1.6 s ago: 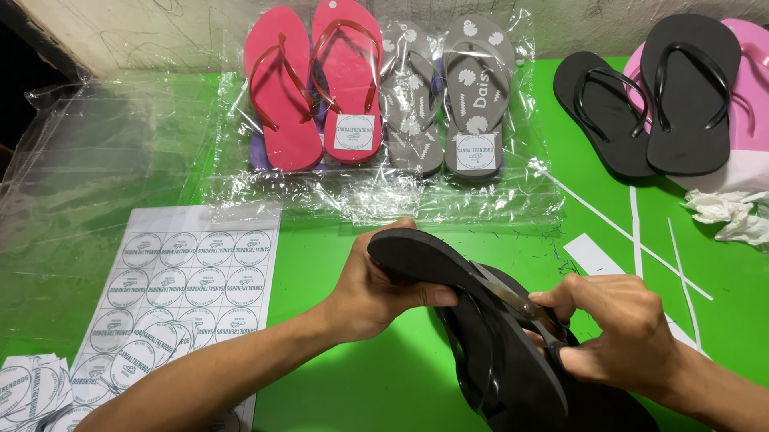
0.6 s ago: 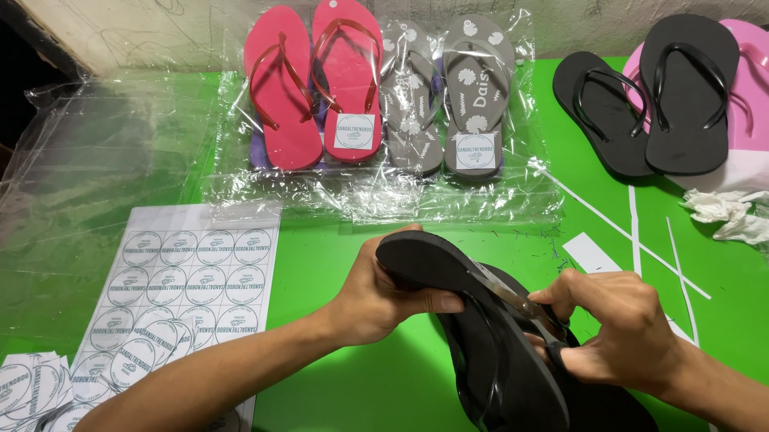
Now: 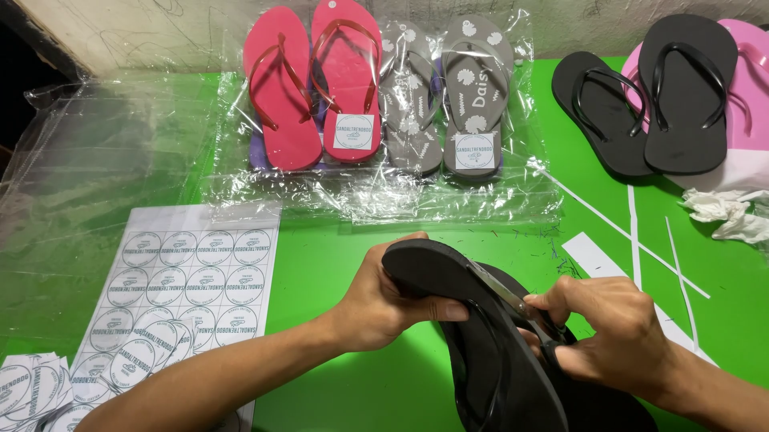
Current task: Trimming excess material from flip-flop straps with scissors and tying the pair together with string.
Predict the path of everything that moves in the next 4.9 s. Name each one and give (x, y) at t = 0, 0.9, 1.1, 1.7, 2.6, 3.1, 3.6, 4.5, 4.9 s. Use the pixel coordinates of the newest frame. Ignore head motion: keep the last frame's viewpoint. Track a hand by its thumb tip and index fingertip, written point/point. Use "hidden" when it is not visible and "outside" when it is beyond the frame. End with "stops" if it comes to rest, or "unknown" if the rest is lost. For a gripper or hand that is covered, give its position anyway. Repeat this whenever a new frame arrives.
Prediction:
black flip-flop: (487, 336) (478, 336) (479, 340) (476, 341) (458, 343) (448, 345) (438, 348) (430, 353) (431, 357)
black-handled scissors: (525, 310) (526, 306) (526, 306) (532, 303) (541, 305) (543, 304) (551, 293) (539, 311) (536, 311)
left hand: (463, 313)/(457, 278) (466, 317)/(469, 275) (470, 325)/(476, 275) (470, 325)/(474, 275) (465, 320)/(465, 276) (460, 323)/(457, 285) (456, 327)/(444, 296) (450, 333)/(436, 303) (449, 340)/(436, 307)
right hand: (519, 329)/(556, 325) (524, 336)/(548, 317) (520, 334)/(552, 321) (517, 330)/(552, 317) (522, 334)/(579, 326) (532, 353)/(581, 320) (542, 350)/(572, 306) (520, 350)/(571, 322) (515, 339)/(563, 319)

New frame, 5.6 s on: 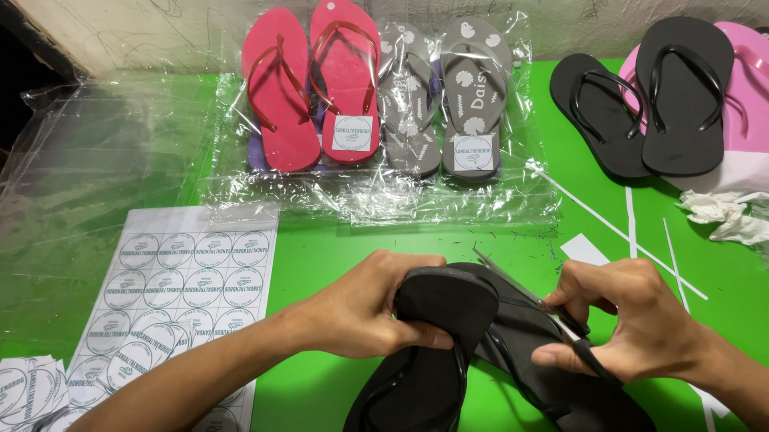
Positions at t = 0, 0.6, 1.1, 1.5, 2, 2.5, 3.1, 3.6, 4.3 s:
black flip-flop: (428, 362) (420, 363) (418, 364) (388, 329) (311, 314) (305, 338) (321, 388) (340, 348) (408, 362)
black flip-flop: (548, 373) (548, 373) (548, 373) (548, 373) (548, 373) (548, 373) (548, 373) (614, 361) (525, 377)
black-handled scissors: (543, 307) (532, 310) (536, 313) (568, 248) (618, 296) (656, 297) (660, 311) stops
left hand: (448, 345)/(437, 316) (441, 346)/(437, 318) (441, 349)/(439, 319) (422, 245)/(425, 225) (259, 233)/(260, 174) (230, 346)/(198, 299) (258, 404)/(274, 383) (287, 416)/(280, 398) (405, 412)/(361, 300)
right hand: (536, 361)/(565, 317) (529, 360)/(568, 331) (537, 375)/(566, 329) (586, 305)/(573, 254) (635, 332)/(629, 297) (674, 343)/(680, 314) (565, 361)/(584, 340) (627, 332)/(625, 324) (554, 354)/(536, 345)

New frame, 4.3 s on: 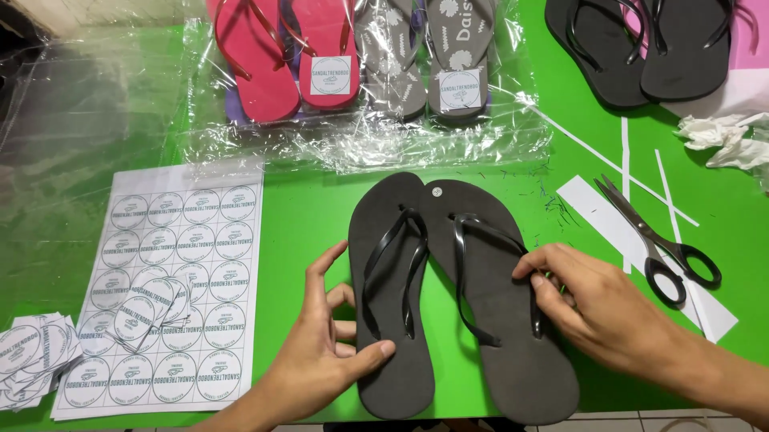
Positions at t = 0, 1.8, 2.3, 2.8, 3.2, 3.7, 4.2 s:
black flip-flop: (500, 298) (476, 297) stops
thin clear plastic string tie: hidden hidden hidden hidden (509, 224) (439, 240) (478, 239)
left hand: (390, 340)/(345, 242) (380, 290)/(385, 221) (375, 291)/(378, 223) (397, 271)/(409, 225) (497, 224)/(509, 199) (472, 199)/(476, 197) (504, 214)/(510, 209)

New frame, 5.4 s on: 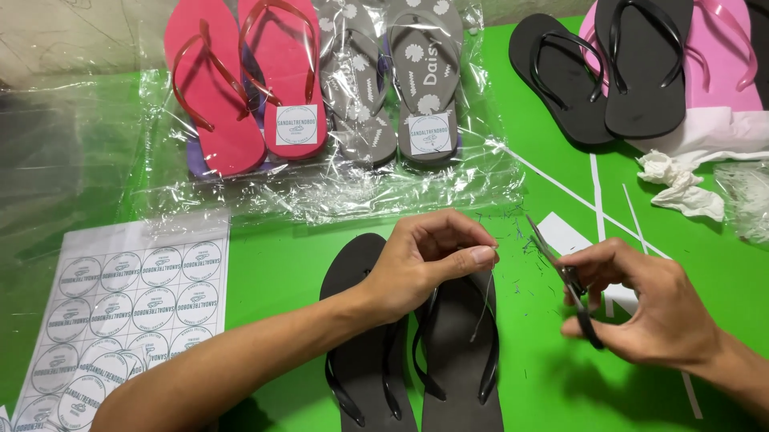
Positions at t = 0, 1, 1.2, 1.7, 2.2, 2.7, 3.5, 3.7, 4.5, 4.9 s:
black-handled scissors: (564, 272) (537, 279) (535, 279) (533, 278) (543, 272) (532, 277) (528, 277) (529, 277) stops
right hand: (565, 343)/(566, 262) (548, 318)/(576, 274) (542, 318)/(573, 272) (538, 319)/(569, 276) (547, 305)/(580, 266) (544, 322)/(571, 278) (539, 317)/(567, 279) (538, 318)/(570, 280) (548, 309)/(579, 269) (552, 319)/(573, 273)

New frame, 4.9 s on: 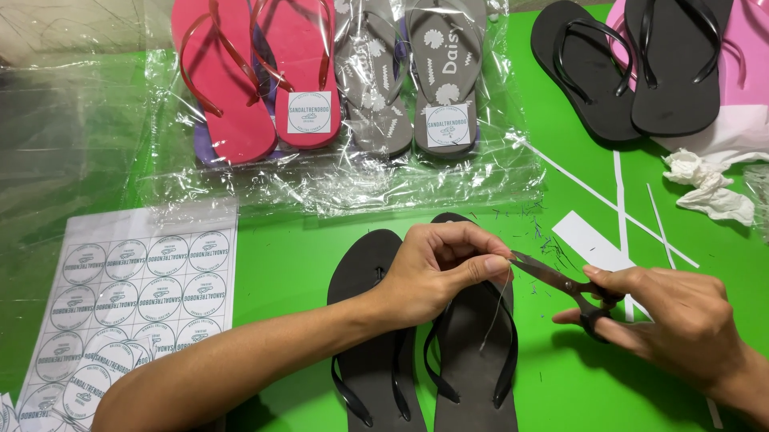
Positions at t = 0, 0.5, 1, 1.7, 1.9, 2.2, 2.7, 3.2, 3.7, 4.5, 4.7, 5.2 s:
black-handled scissors: (570, 286) (572, 287) (574, 287) (570, 286) (566, 290) (576, 285) (578, 281) (580, 279) (579, 279) (581, 282) (578, 289) (588, 321)
thin clear plastic string tie: (499, 305) (496, 300) (496, 300) (512, 294) (515, 296) (488, 317) (453, 297) (489, 321) (497, 326) (504, 300) (505, 298) (512, 291)
right hand: (569, 324)/(595, 278) (567, 312)/(598, 275) (578, 309)/(601, 278) (568, 322)/(598, 281) (569, 323)/(593, 283) (569, 311)/(602, 271) (595, 303)/(606, 264) (592, 303)/(609, 263) (602, 299)/(609, 264) (591, 302)/(613, 269) (565, 316)/(606, 278) (554, 343)/(605, 300)

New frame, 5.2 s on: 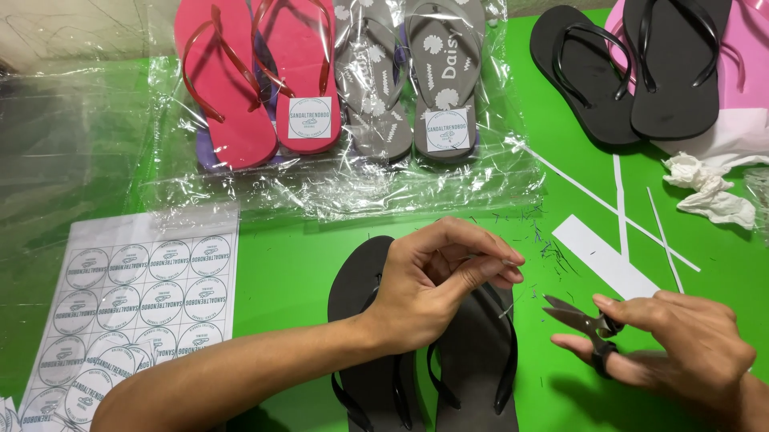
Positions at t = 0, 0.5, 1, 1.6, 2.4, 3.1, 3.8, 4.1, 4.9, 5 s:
black-handled scissors: (589, 325) (583, 323) (573, 309) (573, 304) stops
thin clear plastic string tie: (511, 295) (546, 283) (516, 283) (514, 282) (511, 286) (511, 286) (511, 288) (511, 309) stops
left hand: (502, 266)/(503, 257) (510, 286)/(515, 276) (502, 270)/(511, 271) (500, 269)/(508, 271) (502, 272)/(508, 271) (504, 274)/(511, 272) stops
right hand: (554, 347)/(605, 305) (553, 348)/(602, 303) (551, 334)/(600, 296) (555, 326)/(602, 290) (559, 327)/(604, 293) (556, 327)/(605, 297) (561, 319)/(612, 291) (557, 333)/(609, 295) (560, 324)/(611, 293) (562, 323)/(612, 292)

